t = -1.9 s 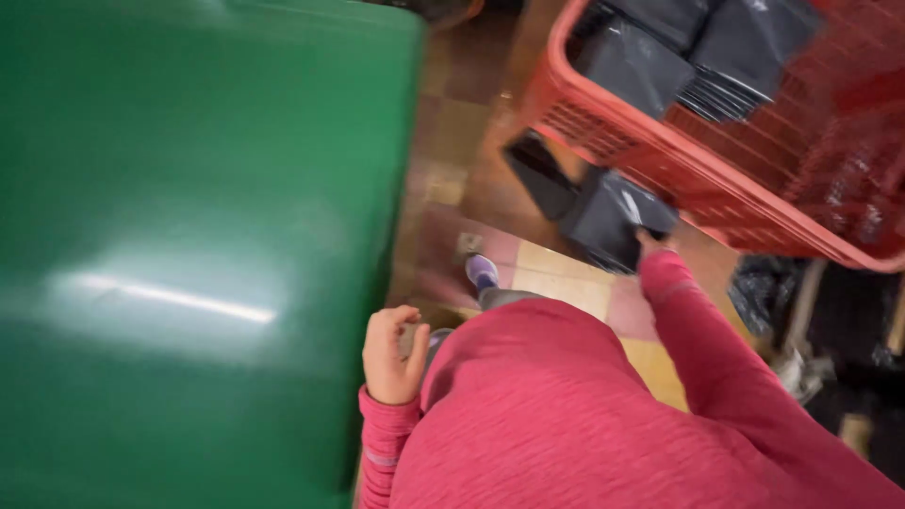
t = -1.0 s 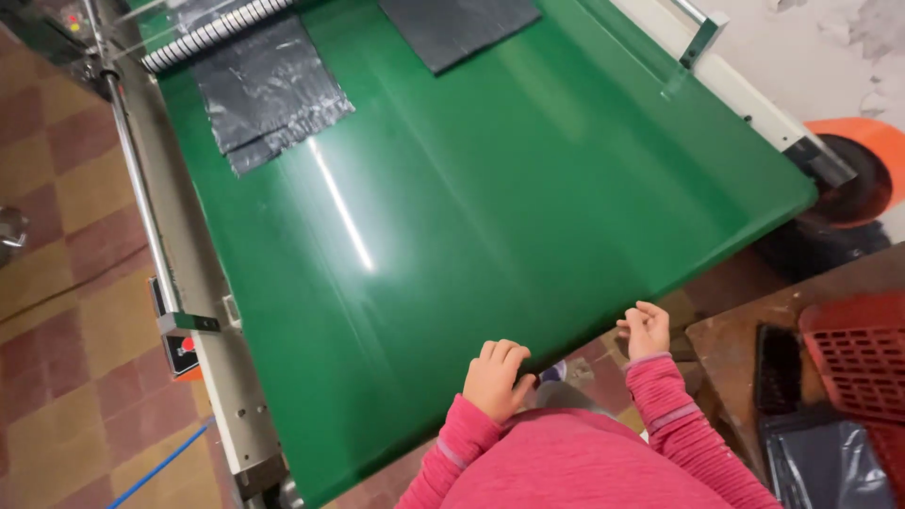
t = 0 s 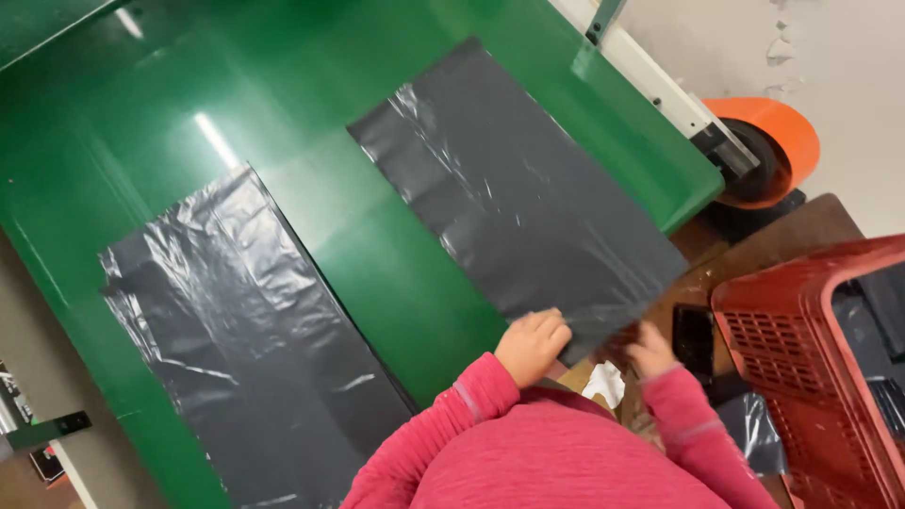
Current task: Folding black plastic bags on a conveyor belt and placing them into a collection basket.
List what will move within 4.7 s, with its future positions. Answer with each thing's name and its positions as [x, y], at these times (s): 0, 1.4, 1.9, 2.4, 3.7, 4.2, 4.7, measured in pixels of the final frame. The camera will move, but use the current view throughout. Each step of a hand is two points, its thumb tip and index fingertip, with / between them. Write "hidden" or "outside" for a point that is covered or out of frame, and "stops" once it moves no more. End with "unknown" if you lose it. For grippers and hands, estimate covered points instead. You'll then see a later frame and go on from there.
black plastic bag: [516, 198] [523, 190] [556, 213] [541, 213] stops
black plastic bag: [254, 353] [254, 353] [254, 353] [254, 353] [332, 395] [308, 395] [322, 311]
left hand: [558, 343]/[562, 329] [399, 237]/[436, 225] [500, 300]/[490, 296] [518, 206]/[506, 207] outside outside [185, 318]/[175, 315]
right hand: [621, 345]/[618, 324] [582, 219]/[570, 212] [518, 307]/[503, 275] [562, 235]/[557, 234] [444, 407]/[458, 396] [466, 431]/[461, 424] [283, 215]/[305, 220]

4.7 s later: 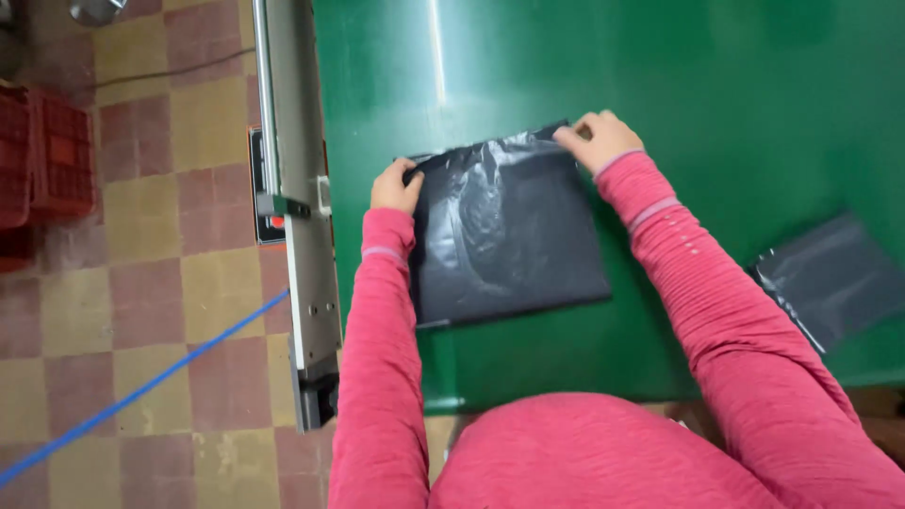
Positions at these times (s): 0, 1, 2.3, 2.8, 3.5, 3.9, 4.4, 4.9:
black plastic bag: [831, 280] [831, 280] [831, 280] [848, 275] outside outside outside hidden
black plastic bag: [506, 229] [487, 272] [767, 300] [838, 268] outside outside outside outside
left hand: [421, 175]/[413, 168] [425, 317]/[398, 282] [747, 289]/[742, 278] [833, 241]/[813, 217] outside outside outside/[823, 499] [650, 459]/[650, 442]
right hand: [565, 128]/[573, 143] [549, 302]/[540, 292] [783, 318]/[816, 315] [865, 286]/outside outside outside outside [789, 498]/outside

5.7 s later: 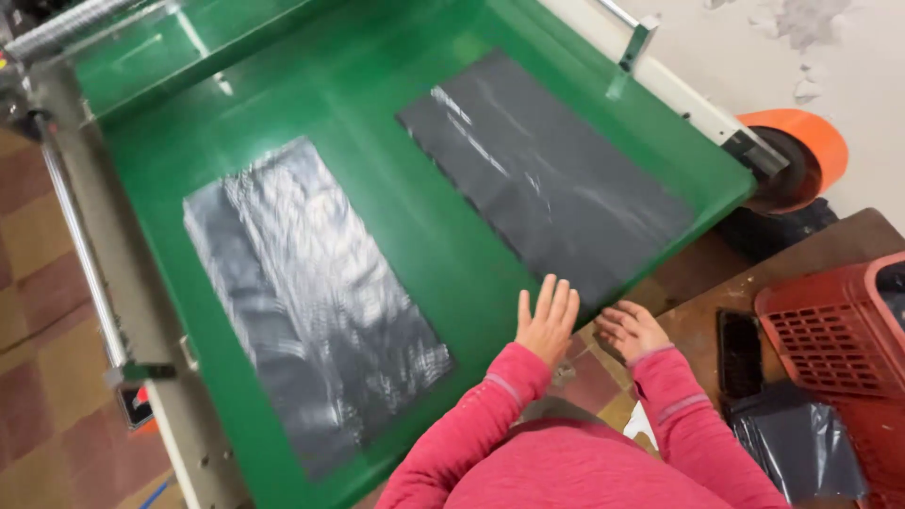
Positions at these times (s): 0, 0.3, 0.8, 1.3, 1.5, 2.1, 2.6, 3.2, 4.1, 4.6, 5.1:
black plastic bag: [544, 177] [594, 199] [545, 179] [545, 160] [556, 177] [602, 186] [575, 201] [584, 219] stops
black plastic bag: [314, 304] [314, 304] [314, 304] [314, 304] [314, 304] [314, 304] [314, 304] [314, 304] [386, 360] [381, 343] [368, 291]
left hand: [567, 336]/[568, 290] [614, 293]/[615, 282] [468, 172]/[455, 174] [575, 179]/[561, 155] [494, 183]/[520, 178] [547, 212]/[533, 181] [524, 275]/[507, 243] [553, 210]/[536, 217] [384, 479]/[382, 469] [371, 506]/[370, 492] [250, 300]/[243, 299]
right hand: [626, 317]/[623, 299] [708, 302]/[716, 281] [586, 141]/[591, 124] [551, 129]/[546, 110] [589, 140]/[588, 128] [543, 208]/[538, 176] [571, 242]/[570, 210] [607, 231]/[597, 230] [507, 399]/[516, 392] [490, 402]/[484, 381] [387, 192]/[381, 218]

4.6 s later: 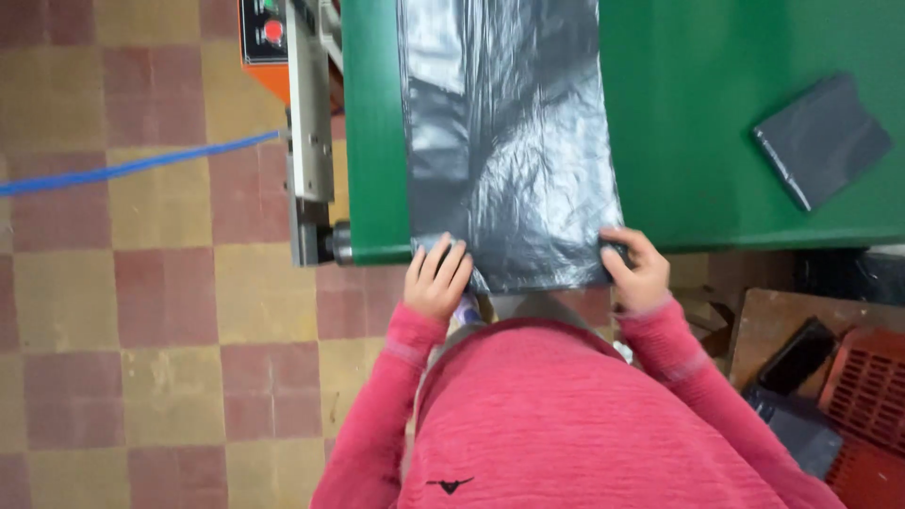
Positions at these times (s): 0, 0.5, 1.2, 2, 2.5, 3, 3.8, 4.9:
black plastic bag: [823, 141] [823, 141] [823, 141] [823, 141] [823, 141] [823, 141] [827, 146] outside
black plastic bag: [509, 141] [511, 81] [501, 86] [536, 116] [514, 125] [531, 117] [817, 144] outside
left hand: [461, 271]/[469, 259] outside [445, 5]/[476, 15] [489, 164]/[479, 158] [536, 52]/[525, 97] [538, 70]/[515, 76] [842, 112]/[819, 94] outside
right hand: [609, 255]/[614, 235] outside outside [514, 180]/[508, 144] [511, 158]/[508, 145] [555, 143]/[547, 145] [864, 163]/outside outside

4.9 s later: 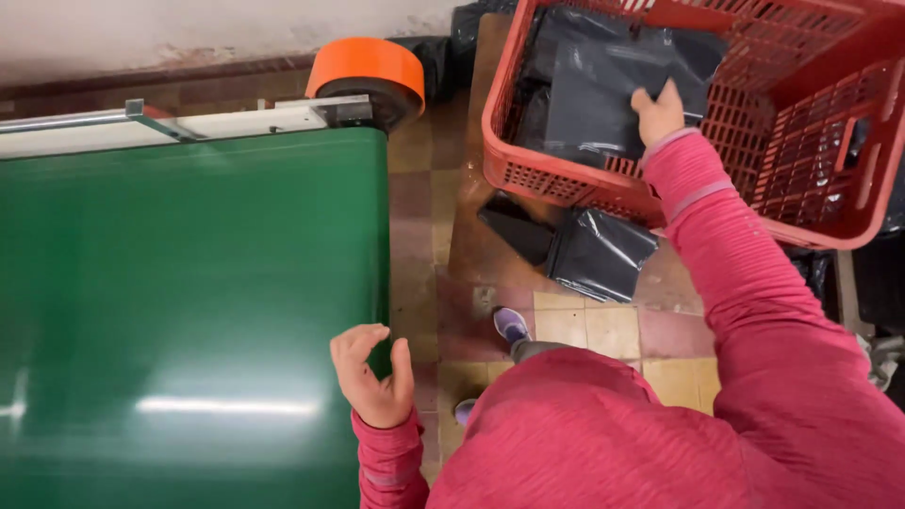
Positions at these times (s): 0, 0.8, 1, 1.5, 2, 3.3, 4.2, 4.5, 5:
black plastic bag: [625, 91] [547, 93] [547, 93] [547, 93] hidden hidden hidden hidden hidden
black plastic bag: hidden [38, 469] [38, 469] [150, 458] [176, 325] [221, 354] [274, 318] [259, 327] [285, 328]
left hand: [399, 337]/[381, 331] [395, 395]/[355, 392] [382, 380]/[332, 364] [334, 388]/[313, 379] [185, 364]/[179, 365] [225, 422]/[242, 392] [254, 346]/[267, 351] [239, 371]/[240, 387] outside
right hand: [633, 90]/[641, 71] [588, 103]/[591, 98] [458, 259]/[446, 257] [417, 194]/[411, 186] [275, 238]/[263, 212] [307, 294]/[292, 299] [319, 290]/[322, 290] [307, 294]/[310, 278] [408, 448]/[413, 445]

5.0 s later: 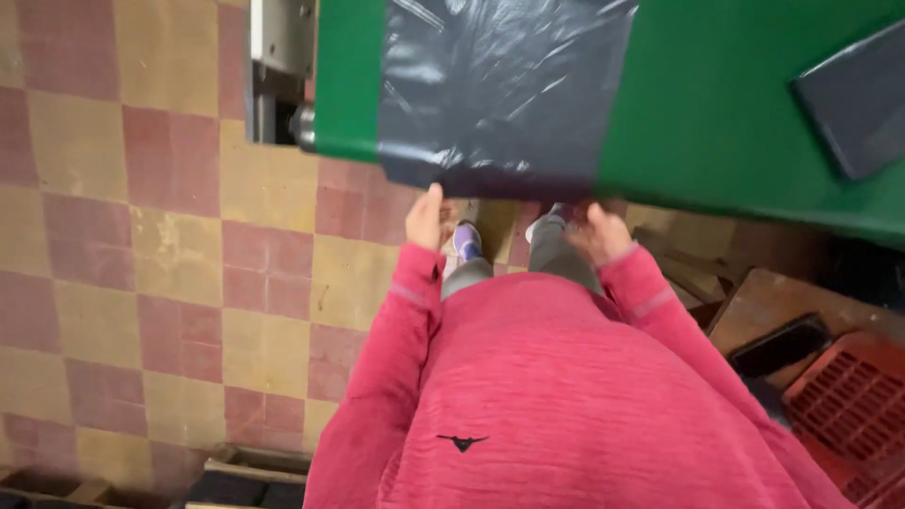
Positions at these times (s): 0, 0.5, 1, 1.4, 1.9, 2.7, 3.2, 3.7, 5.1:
black plastic bag: [855, 99] [855, 99] [855, 99] [855, 99] [855, 99] [855, 99] [855, 99] [855, 99] outside
black plastic bag: [498, 92] [505, 117] [525, 16] outside outside [529, 56] [583, 78] [579, 92] outside
left hand: [442, 189]/[452, 202] [410, 176]/[417, 176] [377, 14]/[402, 11] outside outside [440, 116]/[433, 105] outside/[539, 24] [573, 57]/[563, 27] outside
right hand: [592, 208]/[576, 204] [574, 213]/[602, 192] [709, 35]/[678, 10] outside outside [513, 135]/[507, 91] [585, 129]/[590, 106] [571, 145]/[581, 129] outside

